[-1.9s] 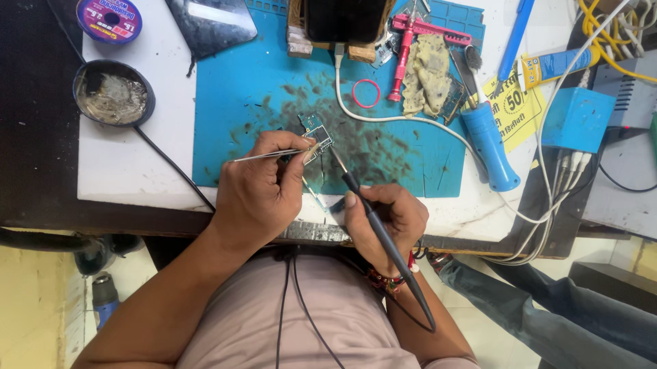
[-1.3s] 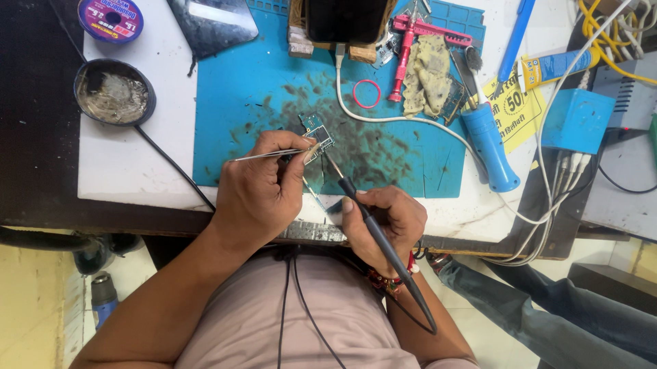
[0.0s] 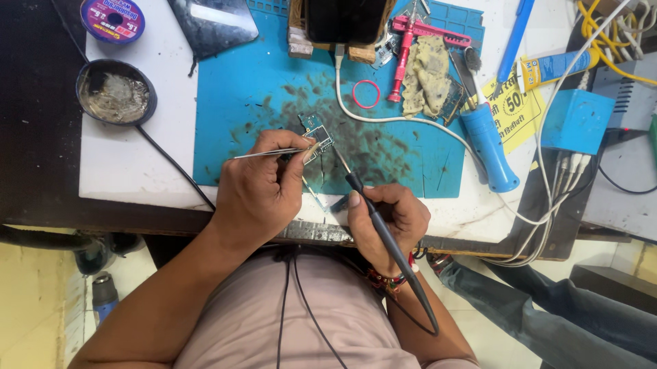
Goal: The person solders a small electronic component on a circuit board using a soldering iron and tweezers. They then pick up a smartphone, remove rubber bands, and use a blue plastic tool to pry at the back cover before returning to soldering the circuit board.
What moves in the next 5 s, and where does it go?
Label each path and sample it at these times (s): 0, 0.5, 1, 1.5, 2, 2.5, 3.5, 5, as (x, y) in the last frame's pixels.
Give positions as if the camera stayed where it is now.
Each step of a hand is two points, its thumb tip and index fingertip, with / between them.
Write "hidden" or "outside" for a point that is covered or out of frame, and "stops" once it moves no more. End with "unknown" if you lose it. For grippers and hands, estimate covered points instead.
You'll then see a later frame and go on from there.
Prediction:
metal tweezers: (275, 153) (276, 153) (277, 153) (277, 153) (276, 154) (278, 155) (257, 152) (246, 145)
left hand: (305, 153)/(300, 145) (304, 153)/(300, 146) (305, 154)/(299, 144) (305, 154)/(298, 145) (304, 154)/(298, 145) (304, 155)/(300, 146) (302, 158)/(296, 147) (292, 149)/(284, 139)
right hand: (356, 193)/(370, 192) (353, 192)/(368, 193) (349, 198)/(365, 199) (346, 198)/(360, 198) (346, 197)/(361, 197) (346, 200)/(362, 199) (359, 195)/(374, 179) (368, 199)/(381, 170)

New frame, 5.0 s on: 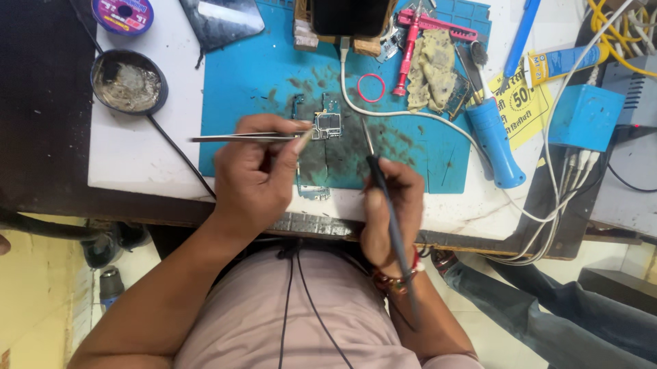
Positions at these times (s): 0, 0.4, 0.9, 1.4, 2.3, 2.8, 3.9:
black soldering iron: (390, 208) (381, 212) (377, 211) stops
metal tweezers: (251, 137) (270, 141) (272, 143) (271, 143) (281, 142) (286, 147) (288, 145)
left hand: (297, 142)/(289, 132) (309, 139)/(303, 135) (309, 141)/(304, 137) (308, 142)/(303, 137) (312, 142)/(309, 138) stops
right hand: (372, 191)/(385, 163) (351, 183)/(364, 179) (345, 183)/(358, 177) stops

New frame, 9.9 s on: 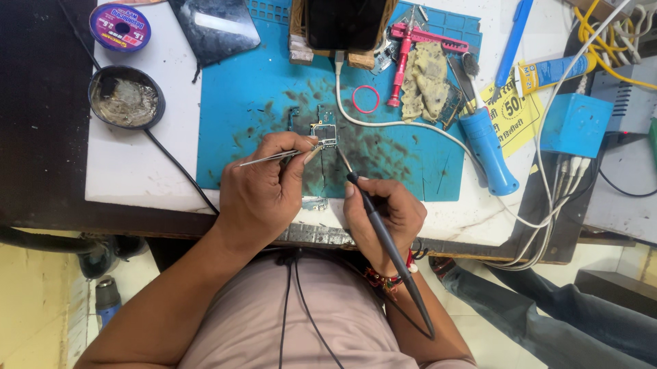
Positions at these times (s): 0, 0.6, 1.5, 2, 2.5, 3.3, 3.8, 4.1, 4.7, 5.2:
right hand: (352, 184)/(364, 184) (352, 185)/(364, 184) (349, 186)/(362, 185) (351, 186)/(363, 183) (351, 185)/(364, 182) (352, 184)/(364, 181) (351, 185)/(363, 184) (352, 184)/(365, 182) (340, 189)/(353, 185) (339, 190)/(353, 185)

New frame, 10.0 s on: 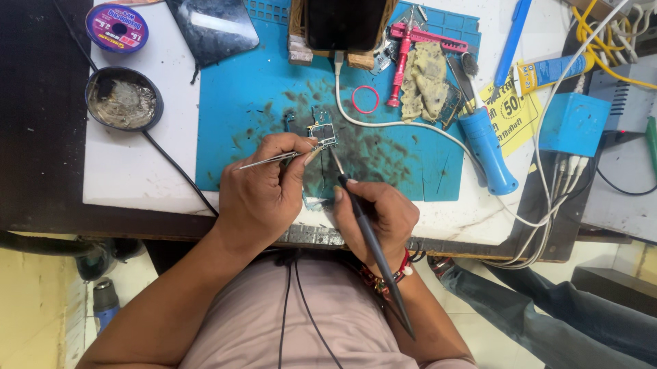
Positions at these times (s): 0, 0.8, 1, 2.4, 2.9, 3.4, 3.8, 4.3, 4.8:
black soldering iron: (363, 224) (349, 217) (344, 218) (347, 221) (374, 217) (378, 212) (376, 211) (388, 206) (385, 200)
metal tweezers: (280, 158) (242, 160) (195, 169) (25, 132) (182, 161) (279, 151) (287, 152) (283, 150) (283, 149)
small green circuit board: (318, 137) (315, 141) (306, 142) (306, 142) (306, 142) (313, 137) (312, 136) (311, 133) (311, 127)
left hand: (306, 153)/(301, 147) (293, 154)/(282, 142) (264, 166)/(247, 147) (87, 111)/(72, 110) (244, 152)/(234, 146) (309, 147)/(306, 141) (312, 147)/(307, 141) (311, 145)/(304, 139) (308, 142)/(303, 136)
right hand: (338, 190)/(354, 187) (300, 218)/(337, 169) (309, 204)/(328, 169) (326, 194)/(329, 174) (354, 195)/(379, 168) (352, 187)/(362, 177) (348, 186)/(361, 175) (359, 183)/(366, 170) (358, 177)/(367, 168)

